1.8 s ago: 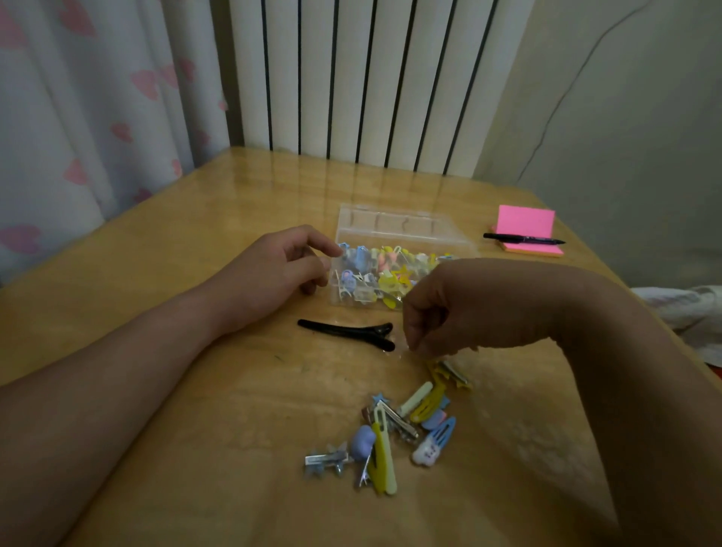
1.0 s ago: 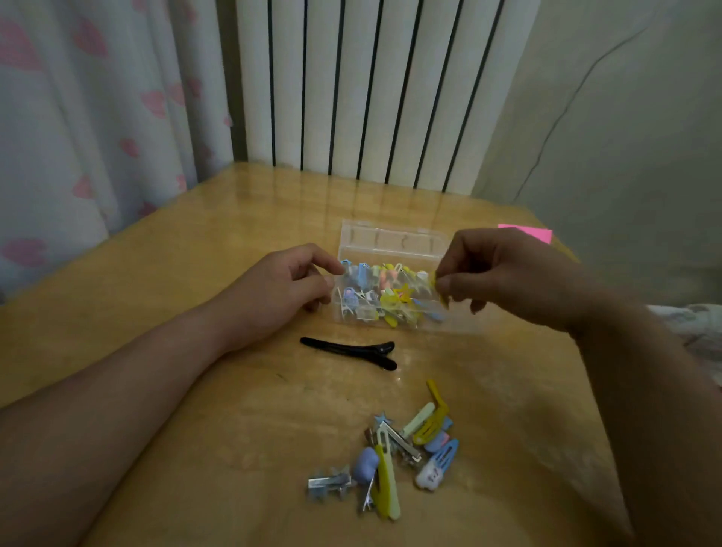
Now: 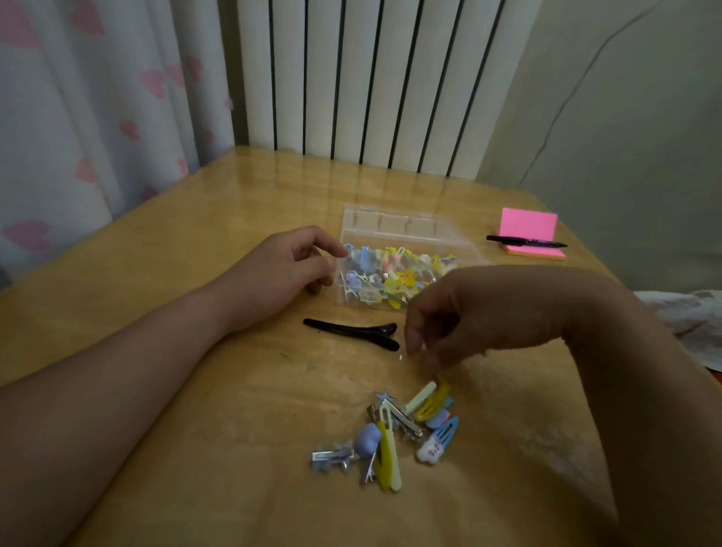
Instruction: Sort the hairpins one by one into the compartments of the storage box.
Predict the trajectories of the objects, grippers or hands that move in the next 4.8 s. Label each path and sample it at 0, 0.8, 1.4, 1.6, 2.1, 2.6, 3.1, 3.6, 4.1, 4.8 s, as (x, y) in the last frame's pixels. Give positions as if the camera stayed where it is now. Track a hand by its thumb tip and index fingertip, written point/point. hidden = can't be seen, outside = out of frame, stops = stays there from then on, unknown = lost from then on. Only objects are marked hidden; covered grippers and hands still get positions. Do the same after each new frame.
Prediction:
pale green hair clip: (420, 398) (455, 271) (424, 289) (424, 289) (424, 289) (424, 289) (424, 289) (424, 289) (424, 289) hidden
thin yellow hair clip: (438, 378) (438, 378) (438, 378) (438, 378) (444, 383) (452, 358) (460, 335) hidden hidden hidden
left hand: (325, 266)/(339, 258) (326, 266)/(342, 258) (327, 266)/(342, 257) (327, 265)/(342, 257) (329, 263)/(343, 255) (328, 265)/(343, 257) (327, 266)/(343, 258) (329, 267)/(343, 260) (351, 264)/(345, 255) (348, 264)/(344, 254)
right hand: (427, 364)/(411, 352) (459, 262)/(467, 263) (428, 261)/(441, 284) (430, 262)/(442, 283) (429, 367)/(447, 371) (438, 355)/(440, 355) (446, 303)/(436, 303) (465, 334)/(462, 340) (478, 348)/(493, 369) (430, 271)/(430, 274)

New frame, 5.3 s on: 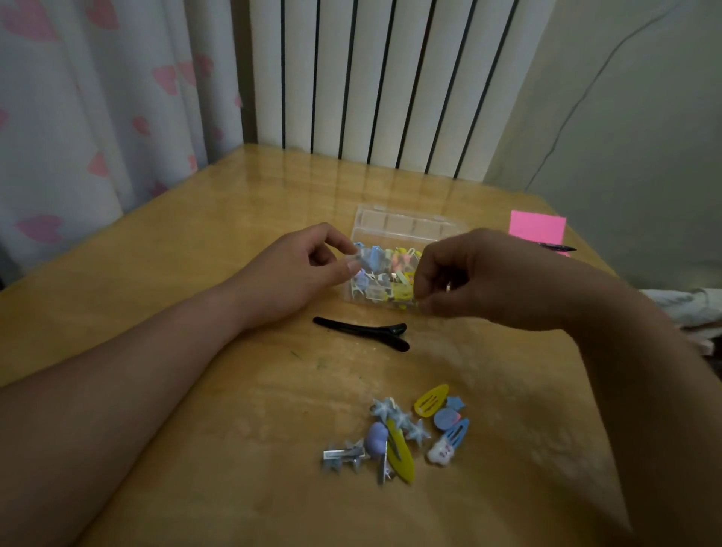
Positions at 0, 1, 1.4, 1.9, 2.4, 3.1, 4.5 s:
yellow teardrop snap clip: (431, 400) (425, 398) (458, 250) (442, 281) (439, 289) (439, 289) hidden
blue three-star hair clip: (400, 420) (400, 420) (400, 420) (400, 420) (400, 420) (397, 402) (449, 262)
right hand: (422, 306)/(420, 300) (441, 399)/(442, 399) (460, 256)/(464, 259) (442, 267)/(460, 288) (430, 255)/(435, 266) (383, 392)/(381, 378) (453, 251)/(464, 244)

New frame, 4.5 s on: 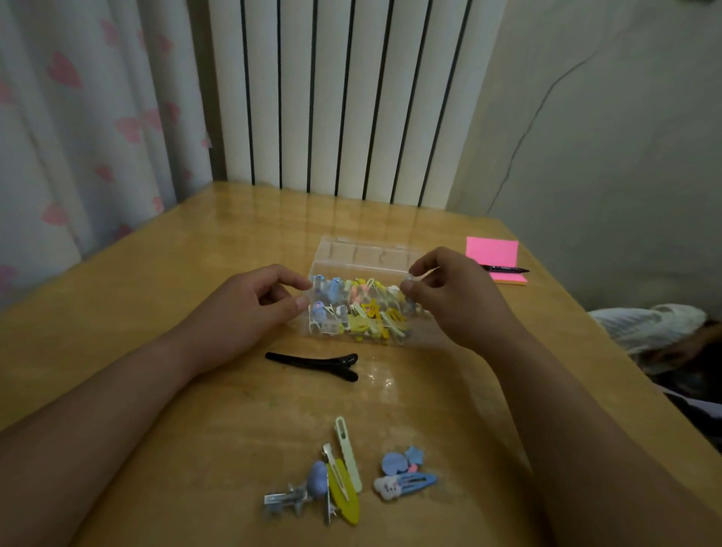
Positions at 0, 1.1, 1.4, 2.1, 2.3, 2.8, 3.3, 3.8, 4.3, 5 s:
blue circle-and-star hair clip: (400, 461) (400, 461) (400, 461) (398, 466) (396, 465) (388, 420) (440, 281) (410, 299) (417, 329) (417, 329)
left hand: (307, 300)/(313, 290) (303, 299)/(311, 293) (304, 297)/(312, 292) (297, 288)/(303, 290) (296, 290)/(302, 292) (293, 288)/(301, 292) (298, 288)/(304, 292) (303, 293)/(304, 293) stops
right hand: (404, 282)/(414, 274) (395, 285)/(401, 291) (411, 268)/(414, 273) (398, 452)/(393, 430) (397, 460)/(395, 440) (393, 420)/(402, 416) (443, 286)/(442, 287) (414, 303)/(419, 305) (429, 290)/(427, 299) (391, 490)/(376, 443)

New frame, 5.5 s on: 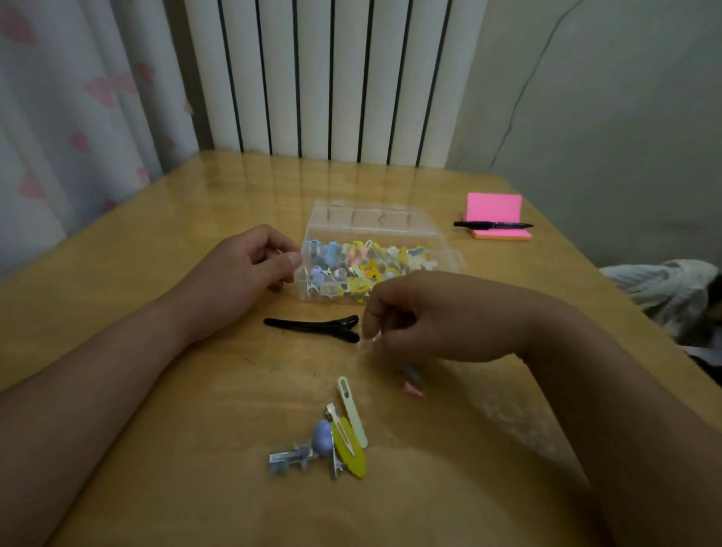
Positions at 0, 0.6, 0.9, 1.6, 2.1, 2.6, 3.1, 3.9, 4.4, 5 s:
blue snap clip with white bunny: (397, 361) (437, 262) (441, 288) hidden hidden hidden hidden hidden hidden hidden
tiny pink hair clip: (413, 390) (413, 390) (413, 390) (413, 390) (401, 390) (382, 283) hidden hidden (433, 290) (433, 290)
long pale green hair clip: (352, 411) (352, 411) (352, 411) (352, 411) (352, 411) (352, 411) (352, 411) (352, 411) (362, 413) (351, 308)
right hand: (379, 344)/(372, 340) (435, 248)/(448, 242) (425, 263)/(427, 266) (424, 244)/(422, 248) (402, 394)/(399, 373) (388, 275)/(388, 279) (435, 263)/(440, 269) (381, 271)/(379, 274) (360, 400)/(356, 386) (367, 318)/(369, 319)

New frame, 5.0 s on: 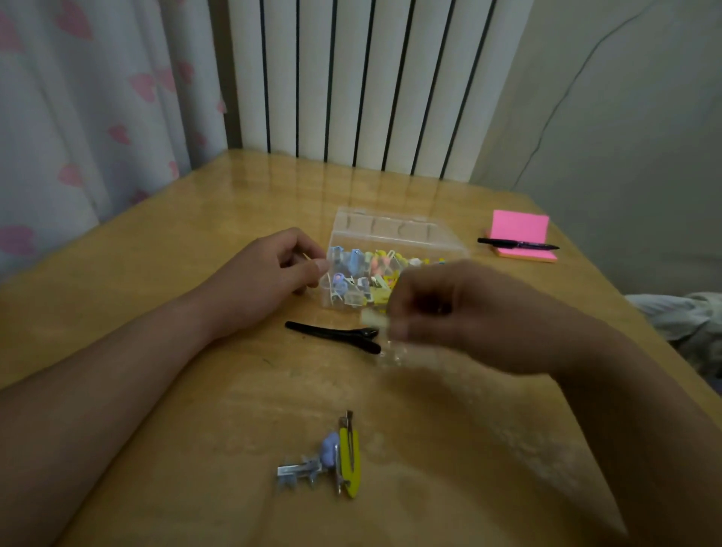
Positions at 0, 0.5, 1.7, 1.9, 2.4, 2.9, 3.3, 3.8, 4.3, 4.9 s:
long pale green hair clip: (378, 320) (444, 291) hidden hidden hidden hidden hidden hidden hidden hidden
large yellow oval hair clip: (351, 460) (351, 460) (351, 460) (351, 460) (356, 419) (462, 261) (443, 284) (434, 293) stops
purple heart hair clip: (332, 452) (332, 452) (332, 452) (332, 452) (332, 452) (332, 452) (332, 452) (332, 452) (332, 452) (350, 411)
left hand: (326, 265)/(325, 263) (326, 265)/(323, 265) (324, 264)/(338, 262) stops
right hand: (394, 332)/(396, 333) (443, 283)/(455, 293) (395, 289)/(395, 285) (362, 348)/(347, 338) (363, 423)/(372, 404) (465, 254)/(467, 270) (447, 284)/(451, 297) (447, 271)/(464, 283) (365, 313)/(360, 314) (352, 435)/(349, 415)

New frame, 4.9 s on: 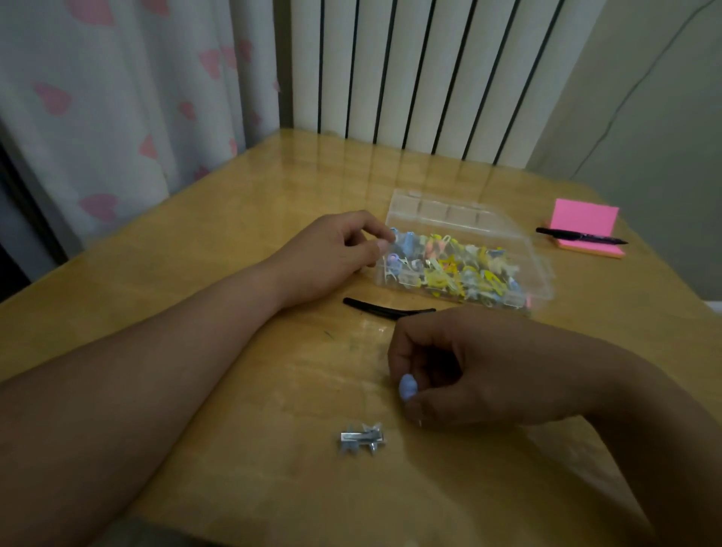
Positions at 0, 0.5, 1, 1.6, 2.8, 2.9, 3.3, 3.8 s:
purple heart hair clip: (408, 388) (526, 236) (511, 269) (506, 275) (510, 282) (510, 282) (510, 282) hidden
silver clip with blue stars: (361, 438) (361, 438) (361, 438) (361, 438) (357, 398) (360, 393) (394, 296) (441, 236)
right hand: (414, 410)/(411, 390) (530, 238)/(515, 227) (509, 270)/(514, 267) (505, 266)/(510, 272) (354, 411)/(361, 391) (358, 403)/(368, 386) (401, 308)/(398, 298) (442, 234)/(446, 229)

